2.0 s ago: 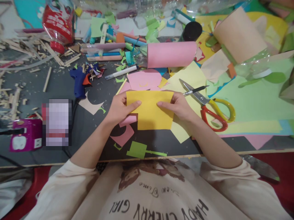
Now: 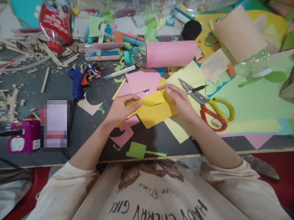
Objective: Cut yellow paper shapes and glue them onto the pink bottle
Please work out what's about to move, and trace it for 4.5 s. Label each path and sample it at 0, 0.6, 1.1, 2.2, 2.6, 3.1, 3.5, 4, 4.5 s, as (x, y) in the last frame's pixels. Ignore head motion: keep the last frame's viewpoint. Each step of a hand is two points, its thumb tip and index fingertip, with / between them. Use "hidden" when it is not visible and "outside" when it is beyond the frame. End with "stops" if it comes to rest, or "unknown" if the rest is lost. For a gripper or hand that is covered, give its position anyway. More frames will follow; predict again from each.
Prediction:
yellow paper sheet: (154, 108) (148, 121) (147, 124) (147, 126) (148, 126) (155, 115) (165, 109) (173, 90) (171, 83)
left hand: (145, 103)/(143, 104) (149, 105)/(147, 111) (153, 111)/(146, 114) (147, 109)/(144, 112) (149, 113)/(145, 117) (147, 111)/(142, 114) (144, 108)/(138, 110) (140, 100)/(133, 105) (144, 102)/(141, 91)
right hand: (161, 92)/(157, 93) (147, 113)/(152, 114) (146, 119)/(147, 118) (146, 114)/(153, 119) (146, 112)/(155, 117) (159, 97)/(164, 102) (169, 88)/(174, 93) (200, 66)/(175, 87) (163, 92)/(158, 91)

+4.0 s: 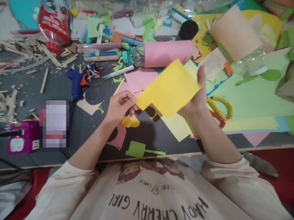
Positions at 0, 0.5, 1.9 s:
yellow paper sheet: (171, 89) (169, 83) (145, 77)
red and yellow scissors: (212, 108) (212, 108) (205, 104)
left hand: (139, 99)/(132, 104) (142, 101)/(139, 91) (130, 93)/(131, 98)
right hand: (197, 65)/(173, 86) (161, 91)/(156, 91) (208, 116)/(209, 103)

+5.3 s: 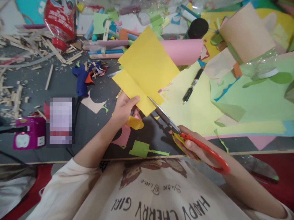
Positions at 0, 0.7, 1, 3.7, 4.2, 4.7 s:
yellow paper sheet: (145, 68) (153, 78) (154, 75) (159, 87) (164, 95) (165, 95)
red and yellow scissors: (181, 134) (179, 135) (179, 135) hidden (171, 135) (170, 133)
left hand: (142, 96)/(136, 95) (147, 102)/(143, 98) (149, 104)/(144, 100) (145, 94)/(141, 89) (150, 102)/(146, 85) (150, 101)/(144, 82)

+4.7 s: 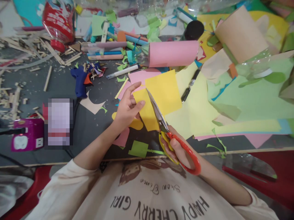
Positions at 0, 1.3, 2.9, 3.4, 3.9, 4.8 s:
yellow paper sheet: (163, 95) (172, 121) stops
yellow paper strip: hidden (138, 107) (142, 97) (138, 98) stops
red and yellow scissors: (168, 133) (186, 121) (205, 124) stops
plastic bottle wrapped in pink paper: (167, 54) (167, 54) (166, 55) (179, 92) (174, 96) (175, 99)
left hand: (149, 101)/(142, 83) (140, 95)/(130, 83) (145, 98)/(138, 98) (141, 96)/(135, 89) (143, 97)/(144, 90) (145, 111)/(143, 93)
right hand: (171, 139)/(162, 140) (183, 127)/(182, 120) (157, 64)/(154, 40) (180, 97)/(177, 92) (179, 101)/(170, 92) (172, 107)/(170, 98)

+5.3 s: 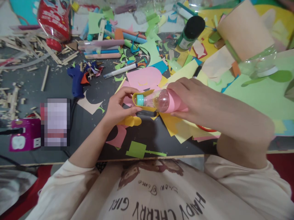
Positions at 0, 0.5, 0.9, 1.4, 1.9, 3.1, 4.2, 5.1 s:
yellow paper strip: (134, 100) (135, 102) (134, 104) (133, 104) (132, 103) (132, 105) (130, 104) (132, 100)
plastic bottle wrapped in pink paper: (172, 101) (171, 102) (170, 102) (174, 103) (171, 100) (176, 104) (175, 103) (179, 101)
left hand: (143, 112)/(139, 94) (145, 114)/(145, 95) (147, 115)/(145, 96) (147, 115)/(146, 98) (145, 113)/(144, 96) (147, 114)/(146, 98) (147, 114)/(145, 96) (142, 115)/(141, 92)
right hand: (169, 108)/(167, 99) (171, 106)/(169, 105) (165, 108)/(166, 102) (153, 114)/(146, 90) (161, 112)/(160, 99) (151, 114)/(150, 100) (149, 113)/(148, 98) (151, 108)/(148, 96)

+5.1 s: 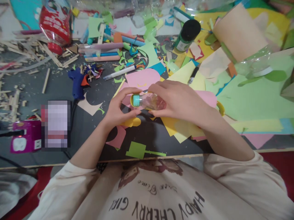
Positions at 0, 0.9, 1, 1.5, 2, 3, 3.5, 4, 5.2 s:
plastic bottle wrapped in pink paper: (177, 101) (178, 99) (179, 99) (182, 98) (183, 98) (182, 97) (182, 97) (181, 97) (182, 95)
left hand: (141, 115)/(140, 93) (134, 97)/(130, 95) (134, 97)/(131, 95) (138, 95)/(134, 96) (139, 96)/(134, 97) (139, 98)/(133, 98) (140, 103)/(130, 100) (141, 97)/(132, 99) (142, 104)/(132, 103)
right hand: (149, 109)/(147, 97) (148, 107)/(149, 95) (148, 107)/(149, 95) (148, 104)/(150, 92) (148, 103)/(150, 92) (152, 101)/(149, 93) (153, 102)/(147, 94) (152, 100)/(149, 92) (153, 103)/(147, 95)

